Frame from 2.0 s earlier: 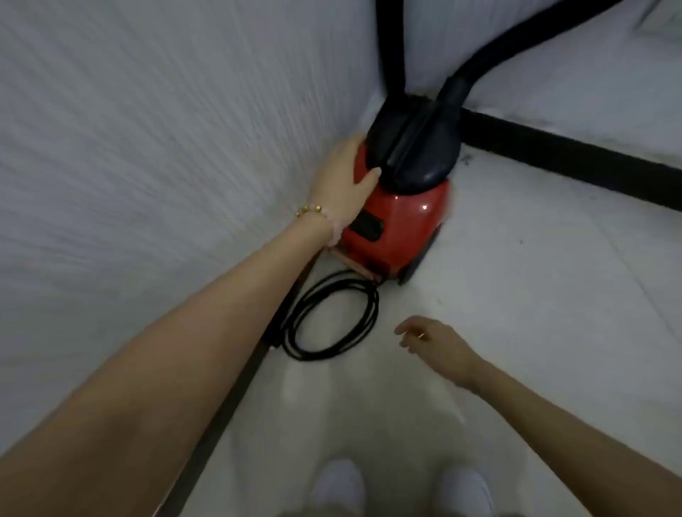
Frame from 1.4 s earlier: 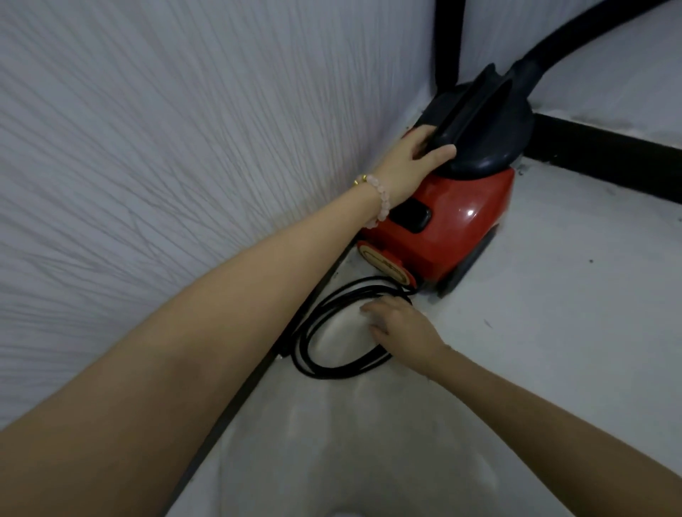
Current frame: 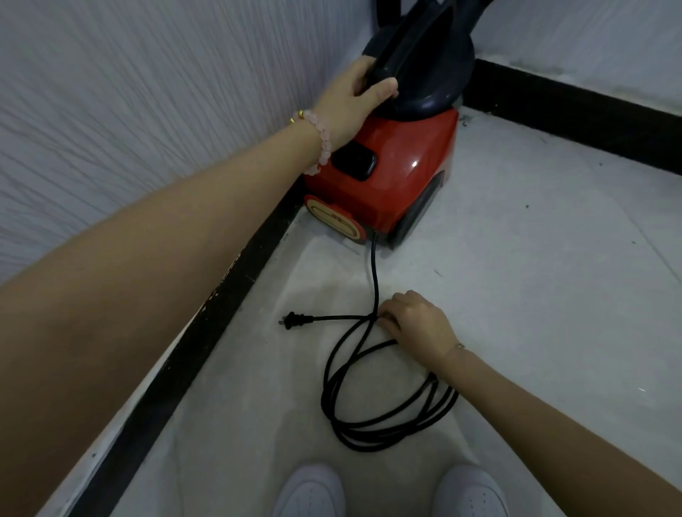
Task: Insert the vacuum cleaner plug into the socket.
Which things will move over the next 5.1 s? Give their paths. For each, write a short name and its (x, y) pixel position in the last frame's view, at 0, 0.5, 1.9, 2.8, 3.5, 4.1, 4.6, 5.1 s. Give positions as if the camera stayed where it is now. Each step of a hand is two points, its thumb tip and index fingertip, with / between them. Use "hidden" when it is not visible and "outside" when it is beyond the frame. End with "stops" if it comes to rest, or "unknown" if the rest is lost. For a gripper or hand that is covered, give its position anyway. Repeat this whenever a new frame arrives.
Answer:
red and black vacuum cleaner: (394, 126) (395, 125) (399, 141) (413, 121) (418, 113) (422, 113) (424, 108) (425, 106)
black power plug with cord: (295, 320) (384, 252) outside outside outside outside outside outside
left hand: (386, 86)/(389, 79) (386, 86)/(389, 81) (437, 39)/(421, 41) (459, 16)/(439, 9) (462, 10)/(441, 4) stops
right hand: (381, 330)/(383, 323) (473, 287)/(464, 289) (657, 84)/(619, 88) outside outside outside outside outside

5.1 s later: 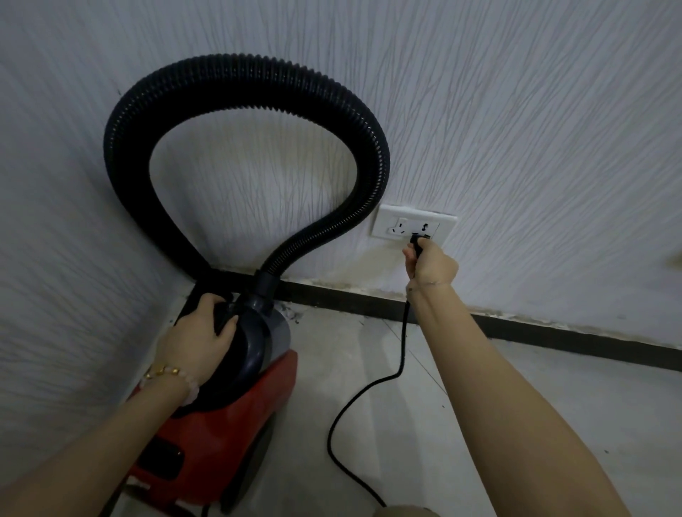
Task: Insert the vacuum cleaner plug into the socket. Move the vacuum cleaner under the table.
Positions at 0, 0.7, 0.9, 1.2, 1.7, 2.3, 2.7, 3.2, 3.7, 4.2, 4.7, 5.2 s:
red and black vacuum cleaner: (216, 400) (215, 400) (217, 398) (216, 399) (215, 404) (202, 415) (194, 443) hidden hidden hidden hidden hidden
black ribbed vacuum hose: (266, 83) (266, 83) (266, 83) (266, 83) (266, 83) (252, 92) (223, 212) hidden hidden hidden hidden hidden
left hand: (234, 311)/(221, 298) (234, 312)/(221, 297) (234, 313)/(224, 299) (234, 311)/(225, 298) (235, 311)/(224, 297) (233, 315)/(214, 322) (221, 376)/(213, 385) unknown
right hand: (417, 242)/(415, 243) (419, 241)/(414, 240) (418, 240)/(412, 238) (418, 238)/(413, 237) (416, 243)/(404, 246) (243, 121)/(265, 65) (171, 244)/(185, 222) unknown

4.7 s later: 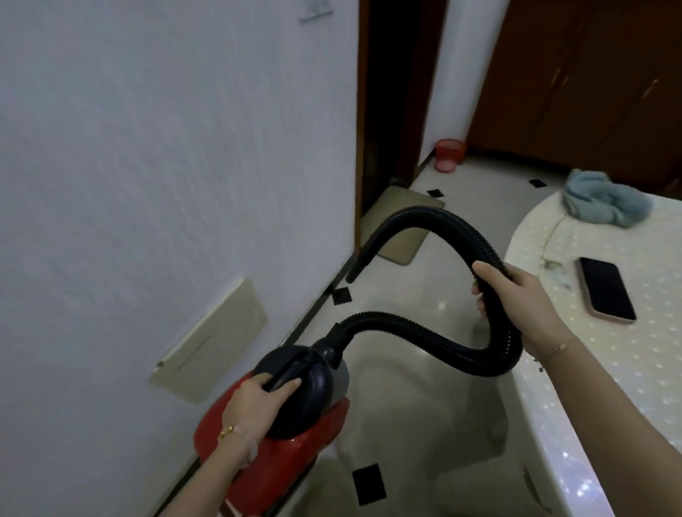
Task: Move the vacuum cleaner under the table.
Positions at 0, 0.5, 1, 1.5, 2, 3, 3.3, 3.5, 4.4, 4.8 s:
red and black vacuum cleaner: (275, 426) (318, 269) (363, 208) (418, 158) (487, 148) (556, 232) (553, 251) (548, 257) (539, 266) (538, 267)
black ribbed vacuum hose: (490, 272) (475, 179) (498, 137) (551, 111) (590, 142) (601, 252) (581, 271) (571, 275) (557, 274) (559, 271)
left hand: (301, 375)/(292, 388) (348, 232)/(340, 238) (391, 174)/(381, 182) (449, 132)/(443, 134) (510, 133)/(509, 133) (571, 221)/(570, 226) (563, 240)/(562, 245) (557, 247)/(556, 251) (550, 253)/(553, 255) (543, 241)/(545, 242)
right hand: (473, 260)/(470, 274) (465, 173)/(464, 184) (492, 134)/(490, 143) (547, 111)/(544, 119) (590, 135)/(583, 144) (616, 232)/(609, 234) (596, 251)/(588, 251) (584, 255)/(576, 256) (564, 256)/(558, 256) (564, 252)/(561, 256)

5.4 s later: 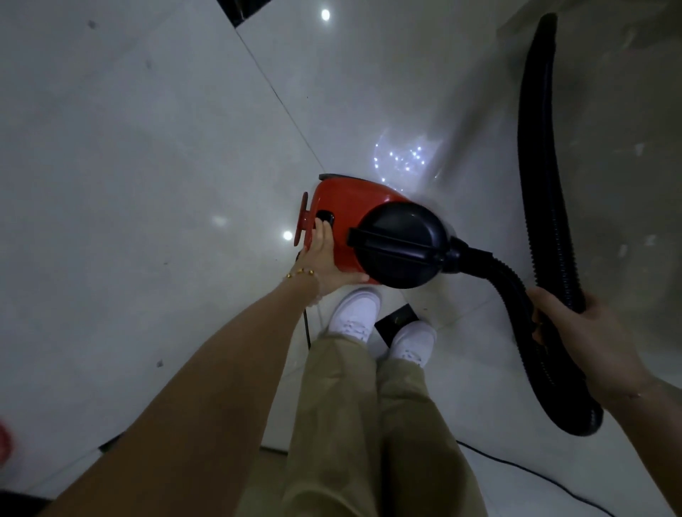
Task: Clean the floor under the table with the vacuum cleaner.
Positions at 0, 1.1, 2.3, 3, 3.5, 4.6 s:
black ribbed vacuum hose: (554, 272) (644, 314) (634, 284) (637, 254) (629, 232) (593, 219)
left hand: (370, 277)/(321, 218) outside/(640, 173) (670, 246)/(664, 215) (672, 208)/(666, 177) (658, 165)/(627, 124) (645, 161)/(619, 110)
right hand: (527, 284)/(533, 308) (622, 365)/(618, 369) (628, 299)/(612, 316) (638, 259)/(632, 279) (639, 234)/(623, 258) (615, 228)/(582, 237)

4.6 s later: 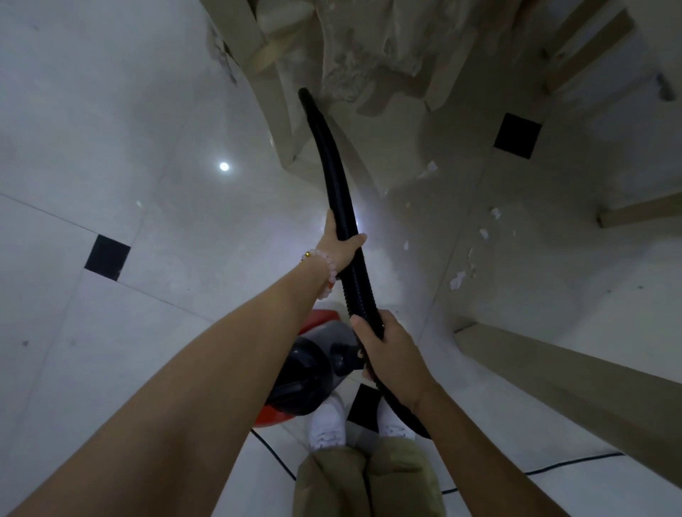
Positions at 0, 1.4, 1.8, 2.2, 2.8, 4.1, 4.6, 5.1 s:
black ribbed vacuum hose: (360, 298) (385, 357) (374, 407) (372, 431) (386, 442) (395, 405) (406, 382) (406, 382)
left hand: (369, 237)/(343, 209) (397, 312)/(379, 272) (379, 361)/(359, 316) (378, 372)/(353, 321) (409, 394)/(382, 327) (403, 353)/(388, 306) (419, 334)/(402, 286) (435, 343)/(423, 291)
right hand: (352, 316)/(354, 321) (366, 378)/(377, 367) (363, 447)/(369, 423) (357, 475)/(365, 449) (362, 491)/(373, 462) (379, 442)/(382, 420) (391, 411)/(394, 405) (387, 403)/(388, 408)

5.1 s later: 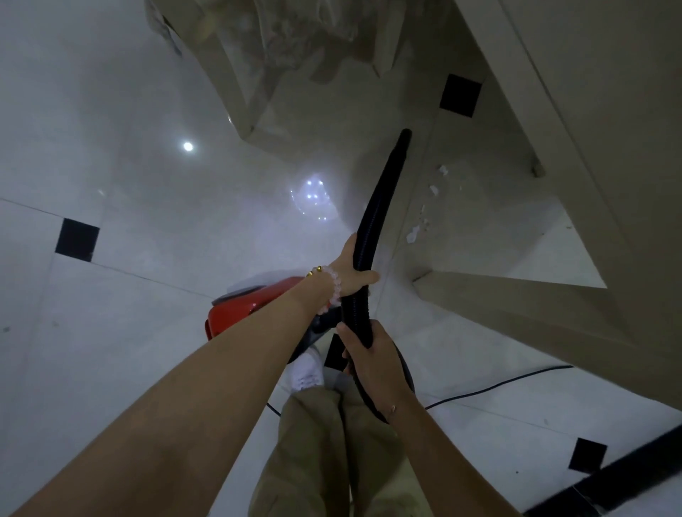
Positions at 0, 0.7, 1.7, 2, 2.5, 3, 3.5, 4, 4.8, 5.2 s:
black ribbed vacuum hose: (356, 309) (326, 343) (332, 404) (327, 403) (335, 408) (331, 391) (337, 388) (337, 398) (354, 365) (367, 353)
left hand: (378, 276)/(369, 237) (328, 294)/(305, 262) (347, 359)/(324, 308) (338, 354)/(320, 306) (344, 356)/(313, 296) (345, 351)/(325, 302) (344, 358)/(340, 332) (359, 365)/(356, 315) (370, 337)/(361, 306) (376, 316)/(354, 274)
right hand: (338, 323)/(342, 330) (309, 366)/(322, 354) (310, 427)/(319, 419) (304, 424)/(316, 416) (312, 425)/(320, 414) (307, 413)/(320, 410) (312, 415)/(319, 417) (312, 416)/(321, 408) (331, 383)/(335, 383) (348, 363)/(350, 369)

